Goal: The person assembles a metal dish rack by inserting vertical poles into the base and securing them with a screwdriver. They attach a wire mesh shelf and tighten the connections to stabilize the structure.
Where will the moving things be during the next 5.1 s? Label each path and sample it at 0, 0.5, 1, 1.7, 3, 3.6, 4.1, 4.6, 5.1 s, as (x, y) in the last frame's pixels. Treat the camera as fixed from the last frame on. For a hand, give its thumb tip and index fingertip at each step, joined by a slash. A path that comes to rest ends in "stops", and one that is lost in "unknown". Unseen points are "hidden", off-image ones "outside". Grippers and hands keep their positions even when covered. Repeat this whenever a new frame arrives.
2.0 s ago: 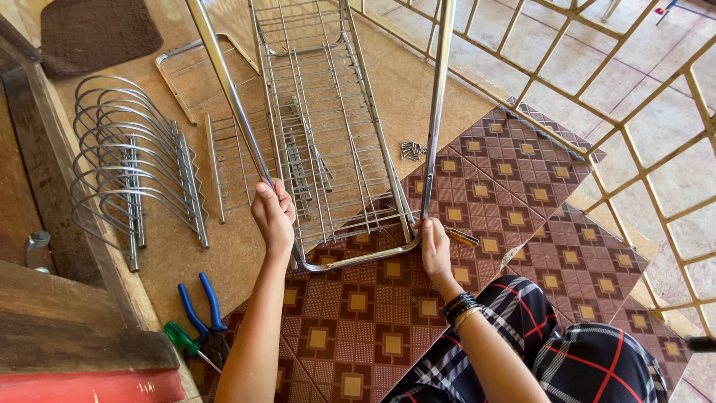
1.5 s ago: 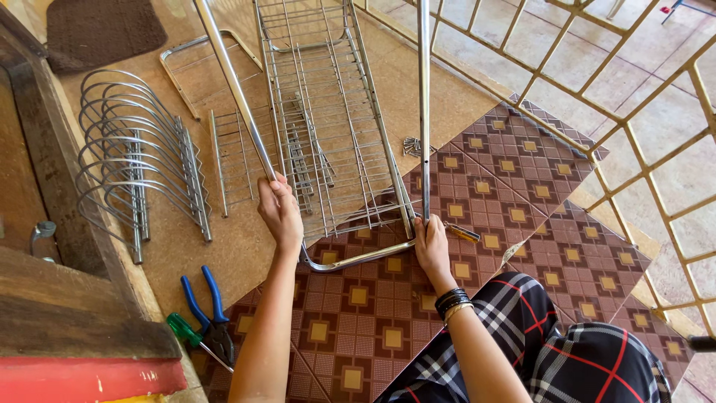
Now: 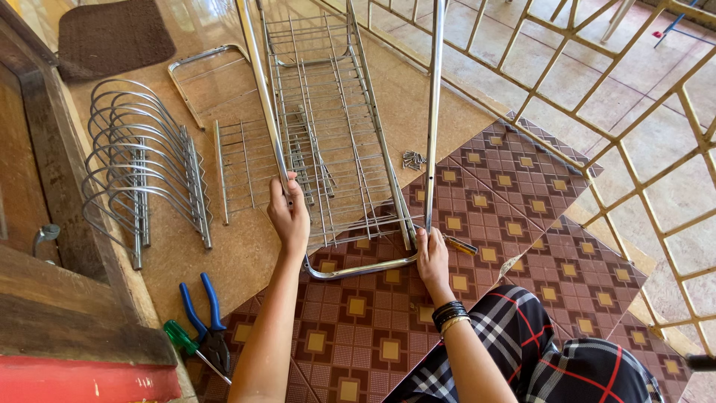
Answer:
U-shaped chrome tube frame: (365, 269) (366, 275) (365, 283) (378, 274) (427, 248) (432, 239) (445, 250) (477, 248) (499, 258)
chrome rack with wire shelves: (330, 140) (330, 140) (331, 146) (316, 116) (325, 103) (315, 97) (331, 97) stops
left hand: (291, 180)/(296, 177) (287, 172)/(302, 186) (280, 175)/(280, 193) (275, 184)/(281, 190) (304, 180)/(314, 182) (308, 185)/(322, 187) (307, 212)/(329, 229) (324, 192)/(317, 180) (415, 179)/(408, 134)
right hand: (422, 229)/(423, 239) (444, 225)/(419, 239) (411, 218)/(413, 224) (405, 195)/(399, 199) (432, 155)/(429, 161) (409, 143)/(419, 150) (462, 164)/(440, 187) (474, 157)/(468, 186) (499, 185)/(489, 209)

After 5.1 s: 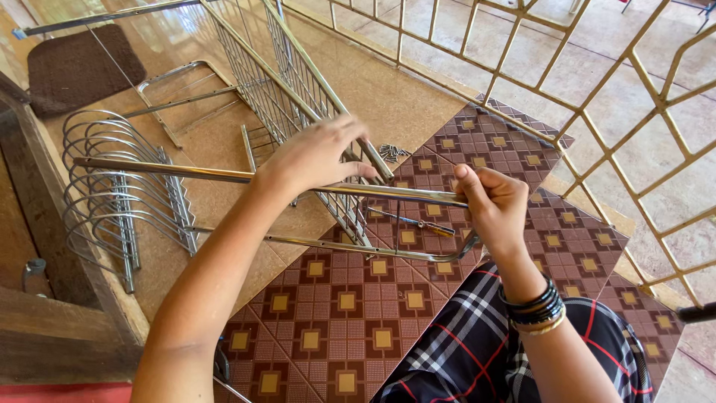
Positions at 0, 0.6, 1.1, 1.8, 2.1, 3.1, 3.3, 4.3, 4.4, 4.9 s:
U-shaped chrome tube frame: (470, 238) (476, 247) (459, 238) (454, 217) (466, 211) (464, 205) (463, 201) (480, 183) (486, 181) (502, 183)
chrome rack with wire shelves: (293, 101) (295, 106) (300, 107) (306, 92) (311, 84) (316, 71) (315, 70) (319, 61) (320, 60) (328, 58)
yellow and black screwdriver: (426, 225) (426, 225) (426, 225) (426, 225) (426, 225) (426, 225) (424, 227) (464, 190) stops
left hand: (382, 173)/(374, 131) (361, 170)/(333, 177) (363, 174)/(381, 135) (386, 163)/(376, 135) (403, 165)/(393, 134) (415, 177)/(369, 153) (413, 175)/(370, 164) (429, 164)/(382, 169) (440, 159)/(391, 165) (461, 160)/(416, 172)
right hand: (461, 169)/(457, 193) (468, 173)/(466, 197) (441, 160)/(443, 184) (435, 144)/(450, 171) (444, 141)/(453, 166) (440, 191)/(439, 198) (423, 231)/(426, 219) (494, 137)/(479, 166) (503, 134)/(493, 168) (518, 126)/(508, 162)

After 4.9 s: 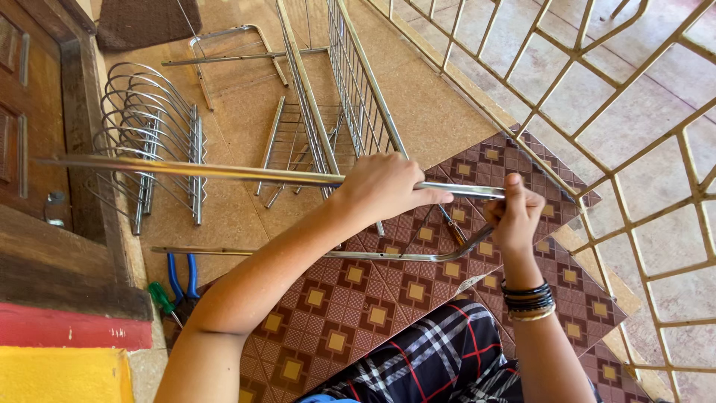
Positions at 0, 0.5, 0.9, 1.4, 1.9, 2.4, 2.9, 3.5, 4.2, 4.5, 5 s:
U-shaped chrome tube frame: (484, 232) (458, 238) (454, 228) (448, 218) (448, 214) (451, 216) (453, 209) (452, 198) (441, 190) stops
chrome rack with wire shelves: (336, 76) (337, 81) (344, 71) (350, 83) (352, 71) (353, 68) (356, 73) (357, 72) (360, 63) (359, 61) (354, 63)
small metal screw: hidden hidden hidden hidden hidden hidden hidden hidden hidden (420, 178) (459, 169)
left hand: (446, 201)/(401, 201) (415, 190)/(388, 199) (421, 159)/(423, 152) (441, 166)/(438, 158) (428, 206)/(426, 168) (429, 223)/(440, 150) (427, 197)/(414, 190) (425, 194)/(402, 188) (416, 193)/(395, 189) (414, 191)/(396, 187) (420, 193)/(396, 187)
right hand: (517, 178)/(501, 209) (471, 189)/(466, 215) (470, 186)/(462, 215) (462, 179)/(456, 207) (462, 174)/(456, 203) (466, 182)/(463, 212) (463, 171)/(459, 197) (469, 167)/(449, 183) (421, 177)/(419, 174) (422, 175)/(427, 176) (469, 178)/(469, 171)

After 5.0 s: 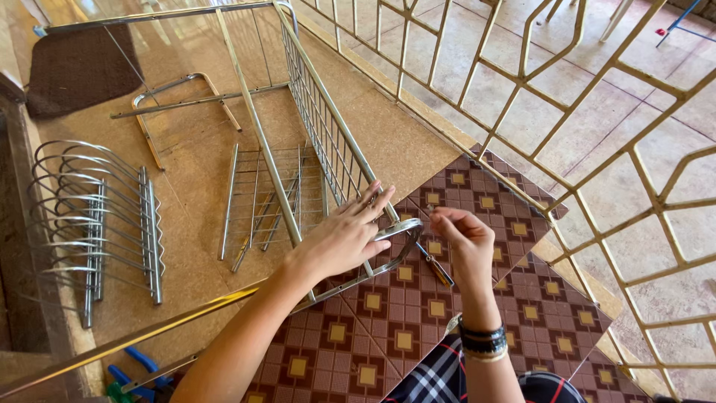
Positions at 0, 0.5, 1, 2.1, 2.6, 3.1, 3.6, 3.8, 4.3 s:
U-shaped chrome tube frame: (411, 242) (428, 266) (424, 269) (425, 266) (423, 263) (415, 261) (419, 255) (417, 254) (414, 251)
chrome rack with wire shelves: (295, 119) (294, 134) (294, 137) (290, 138) (292, 139) (290, 135) stops
small metal screw: (428, 212) (414, 249) (411, 251) (399, 239) (400, 237) (400, 240) (404, 236) (402, 236) (395, 233)
left hand: (389, 248)/(364, 240) (396, 250)/(372, 243) (394, 254)/(370, 244) (393, 259)/(367, 249) (394, 259)/(364, 248) (392, 221)/(372, 221) (400, 233)/(386, 238) (397, 233)/(382, 239) (393, 230)/(378, 240)
right hand: (441, 221)/(439, 213) (422, 262)/(424, 252) (415, 259)/(419, 250) (402, 248)/(406, 231) (403, 244)/(406, 228) (400, 244)/(417, 242) (410, 241)/(417, 234) (408, 242)/(412, 234) (401, 236)/(413, 243)

